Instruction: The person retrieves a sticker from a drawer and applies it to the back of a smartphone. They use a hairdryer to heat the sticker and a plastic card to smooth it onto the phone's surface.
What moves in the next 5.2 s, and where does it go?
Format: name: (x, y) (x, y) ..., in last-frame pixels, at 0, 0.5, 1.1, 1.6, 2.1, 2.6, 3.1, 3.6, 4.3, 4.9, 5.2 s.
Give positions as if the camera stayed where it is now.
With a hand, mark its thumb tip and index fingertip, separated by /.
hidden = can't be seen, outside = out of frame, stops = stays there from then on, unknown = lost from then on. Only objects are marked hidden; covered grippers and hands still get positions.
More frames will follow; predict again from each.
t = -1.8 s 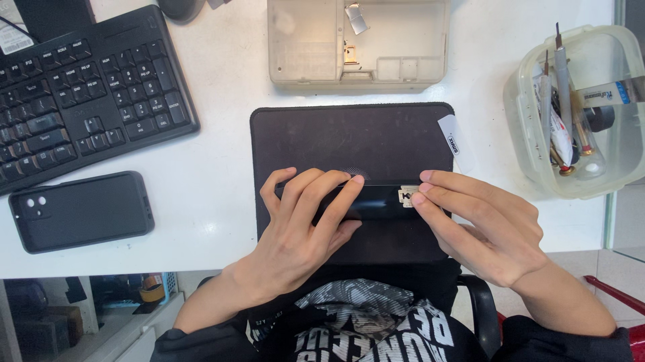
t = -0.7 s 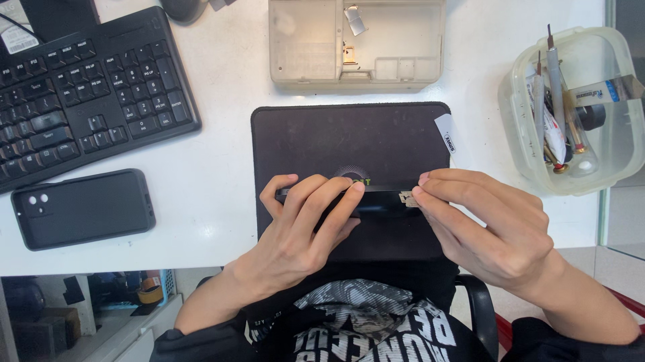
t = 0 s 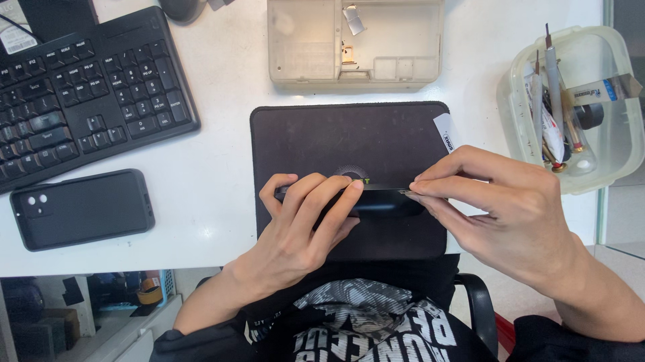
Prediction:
dark gray Samsung smartphone: (359, 201) (359, 202) (364, 204) (363, 204) (364, 205) (364, 205) (363, 204) (332, 226) outside (191, 322) (199, 315)
metal razor blade: (407, 192) (407, 195) (414, 199) (425, 194) (424, 199) (415, 206) (425, 192) (402, 203) outside (227, 318) (233, 311)
left hand: (353, 220)/(358, 187) (353, 221)/(358, 188) (355, 224)/(360, 194) (355, 224)/(360, 192) (355, 224)/(362, 195) (356, 224)/(360, 195) (357, 225)/(362, 190) (295, 215)/(276, 178) outside/(197, 358) (181, 316)/(190, 297) (191, 311)/(202, 297)
right hand: (419, 195)/(418, 188) (418, 192)/(418, 182) (422, 203)/(419, 196) (421, 203)/(420, 187) (422, 208)/(421, 195) (417, 206)/(415, 194) (414, 202)/(408, 172) (397, 228)/(394, 199) (319, 281)/(315, 270) (268, 165)/(276, 156) (265, 165)/(273, 156)

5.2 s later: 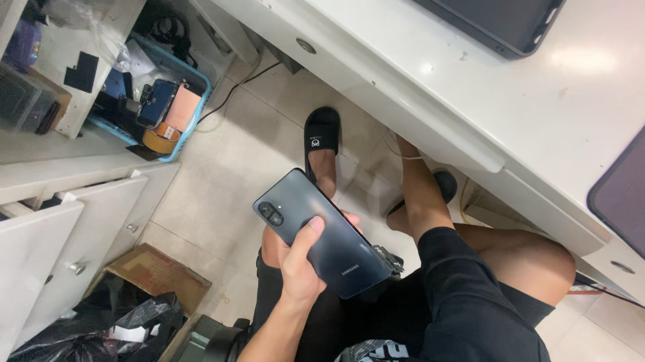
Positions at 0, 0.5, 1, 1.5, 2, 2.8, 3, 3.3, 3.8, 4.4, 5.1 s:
dark gray Samsung smartphone: (322, 233) (325, 254) (354, 250) (359, 245) (352, 239) (343, 251) (339, 247) (348, 243) (342, 215) (395, 295) (440, 326)
metal razor blade: (388, 260) (387, 282) (403, 285) (406, 274) (401, 271) (388, 274) (383, 268) (395, 267) (391, 241) (441, 339) outside
white and purple hair dryer: hidden hidden hidden hidden hidden hidden hidden hidden hidden (469, 280) outside
left hand: (317, 221)/(336, 212) (321, 247)/(333, 230) (357, 235)/(371, 234) (357, 228)/(369, 224) (352, 223)/(365, 221) (344, 237)/(352, 225) (341, 233)/(348, 217) (344, 229)/(356, 219) (322, 194)/(357, 189) (384, 276)/(405, 267) (460, 346)/(444, 290)
right hand: (392, 108)/(403, 105) (388, 126)/(398, 122) (388, 127)/(397, 124) (399, 116)/(408, 117) (397, 123)/(406, 123) (356, 166)/(356, 162) (382, 162)/(389, 154) (374, 161)/(373, 166) (406, 177)/(425, 175) (488, 323)/(514, 302) outside

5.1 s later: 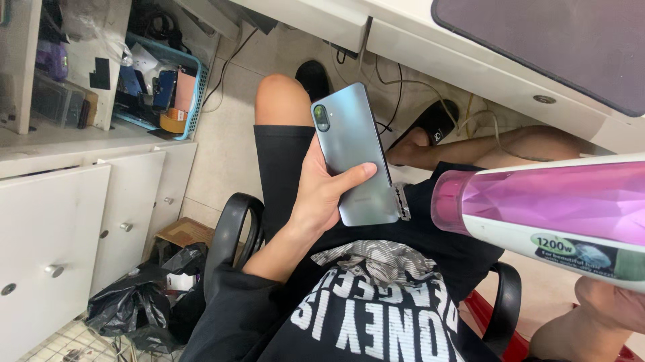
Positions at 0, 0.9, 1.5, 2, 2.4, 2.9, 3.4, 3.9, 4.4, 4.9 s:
dark gray Samsung smartphone: (355, 156) (387, 152) (390, 155) (392, 169) (393, 162) (401, 136) (405, 142) (413, 158) (416, 156) (420, 165)
metal razor blade: (402, 202) (427, 209) (420, 214) (422, 227) (425, 222) (446, 189) (443, 198) (447, 217) (444, 219) (444, 230)
white and purple hair dryer: (564, 216) (558, 191) (567, 221) (575, 130) (567, 209) (572, 205) (569, 218) (579, 178) (536, 209) (524, 215)
left hand: (372, 168)/(356, 124) (404, 170)/(392, 121) (412, 166)/(396, 118) (409, 176)/(396, 129) (409, 169)/(397, 125) (420, 176)/(397, 98) (420, 180)/(400, 98) (421, 191)/(413, 120) (427, 182)/(419, 124) (430, 189)/(423, 134)
right hand: (588, 245)/(603, 226) (627, 223)/(639, 200) (641, 220)/outside (623, 202)/(629, 175) (638, 228)/(637, 199) (640, 254)/(640, 222) outside outside outside/(594, 222) outside/(586, 227)

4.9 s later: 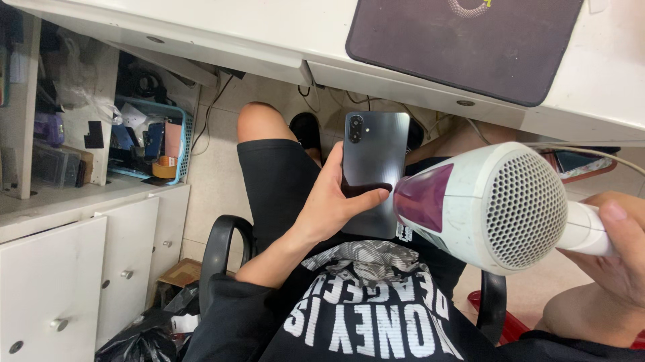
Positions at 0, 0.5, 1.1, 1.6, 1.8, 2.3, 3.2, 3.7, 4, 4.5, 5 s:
dark gray Samsung smartphone: (374, 174) (370, 177) (371, 177) (358, 153) (358, 153) (358, 153) (365, 169) (368, 156) (367, 157) (352, 149) (358, 154)
metal razor blade: (404, 230) (399, 228) (399, 226) (394, 206) (395, 205) (396, 207) (398, 218) (396, 205) (395, 198) (393, 186) (398, 199)
white and purple hair dryer: (489, 207) (519, 139) (521, 141) (504, 219) (502, 222) (512, 221) (521, 157) (470, 223) (454, 222) (523, 214) (523, 204)
left hand: (385, 195)/(373, 147) (384, 199)/(370, 149) (381, 189)/(370, 151) (375, 178)/(355, 127) (375, 176)/(356, 128) (374, 175)/(357, 130) (378, 187)/(365, 143) (333, 143)/(364, 129) (331, 144)/(368, 133) (363, 171)/(348, 128) (368, 177)/(354, 129)
right hand: (603, 203)/(545, 210) (557, 186)/(622, 161) (550, 193)/(599, 168) (616, 223)/(559, 220) (617, 232)/(563, 229) (635, 222)/(581, 220) (570, 192)/(622, 177) (540, 223)/(577, 213) (535, 230)/(572, 224) (558, 233)/(575, 199) (557, 225)/(584, 188)

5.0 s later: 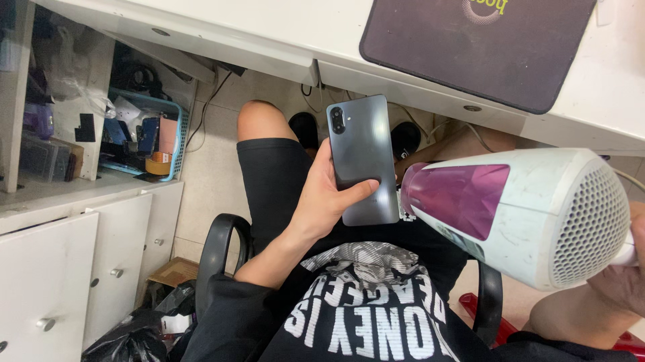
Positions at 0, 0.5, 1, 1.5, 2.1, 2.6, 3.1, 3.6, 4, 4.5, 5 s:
dark gray Samsung smartphone: (364, 161) (368, 171) (373, 181) (370, 170) (365, 158) (365, 156) (368, 156) (371, 168) (371, 174) (372, 170) (362, 156)
metal razor blade: (404, 208) (406, 221) (409, 231) (408, 218) hidden hidden hidden (410, 214) (409, 220) (409, 217) hidden
white and purple hair dryer: (524, 214) (522, 179) (532, 131) (527, 165) (502, 229) (502, 240) (490, 239) (506, 183) (504, 123) (510, 131) (490, 228)
left hand: (374, 184)/(360, 135) (377, 193)/(365, 145) (375, 192)/(371, 156) (371, 180)/(368, 143) (366, 168)/(362, 133) (363, 166)/(359, 130) (366, 166)/(362, 129) (368, 177)/(368, 142) (368, 183)/(368, 150) (369, 180)/(368, 146) (360, 164)/(358, 132)
right hand: (558, 236)/(584, 201) (565, 206)/(624, 187) (553, 175)/(604, 154) (567, 193)/(637, 177) (615, 238)/(567, 233) (613, 245)/(565, 243) (559, 259)/(624, 260) (548, 215)/(610, 202) (561, 168)/(595, 144) (559, 181)/(596, 153) (621, 226)/(580, 219)

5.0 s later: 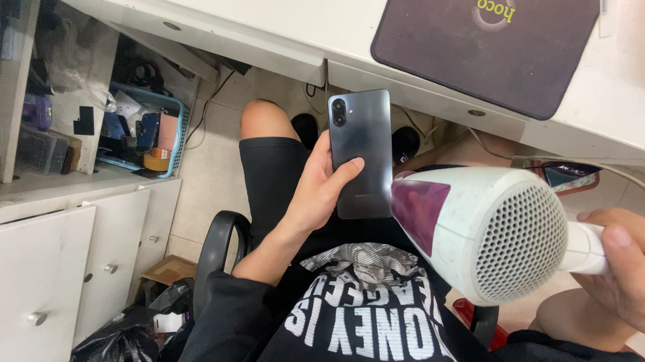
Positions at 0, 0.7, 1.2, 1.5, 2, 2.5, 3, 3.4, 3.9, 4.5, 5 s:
dark gray Samsung smartphone: (362, 155) (361, 155) (369, 173) (369, 177) (365, 165) (362, 157) (362, 156) (364, 161) (366, 170) (353, 154) (352, 158)
metal razor blade: hidden hidden (403, 222) (402, 226) (402, 215) (402, 214) (401, 213) (401, 212) (402, 217) (391, 203) (391, 204)
white and purple hair dryer: (487, 231) (490, 233) (505, 136) (512, 106) (491, 200) (459, 250) (449, 255) (487, 202) (500, 113) (487, 191) (501, 176)
left hand: (359, 162)/(358, 130) (358, 163)/(357, 130) (366, 180)/(367, 148) (366, 185)/(367, 149) (361, 171)/(362, 139) (358, 164)/(358, 131) (358, 163)/(357, 131) (361, 168)/(361, 136) (363, 177)/(363, 144) (348, 161)/(348, 131) (347, 163)/(348, 134)
right hand: (615, 231)/(576, 224) (621, 232)/(587, 219) (565, 181)/(578, 158) (556, 164)/(594, 142) (608, 205)/(557, 206) (572, 255)/(570, 232) (561, 265)/(562, 256) (615, 192)/(573, 198) (547, 168)/(575, 140) (607, 186)/(555, 194) (559, 209)/(570, 188)

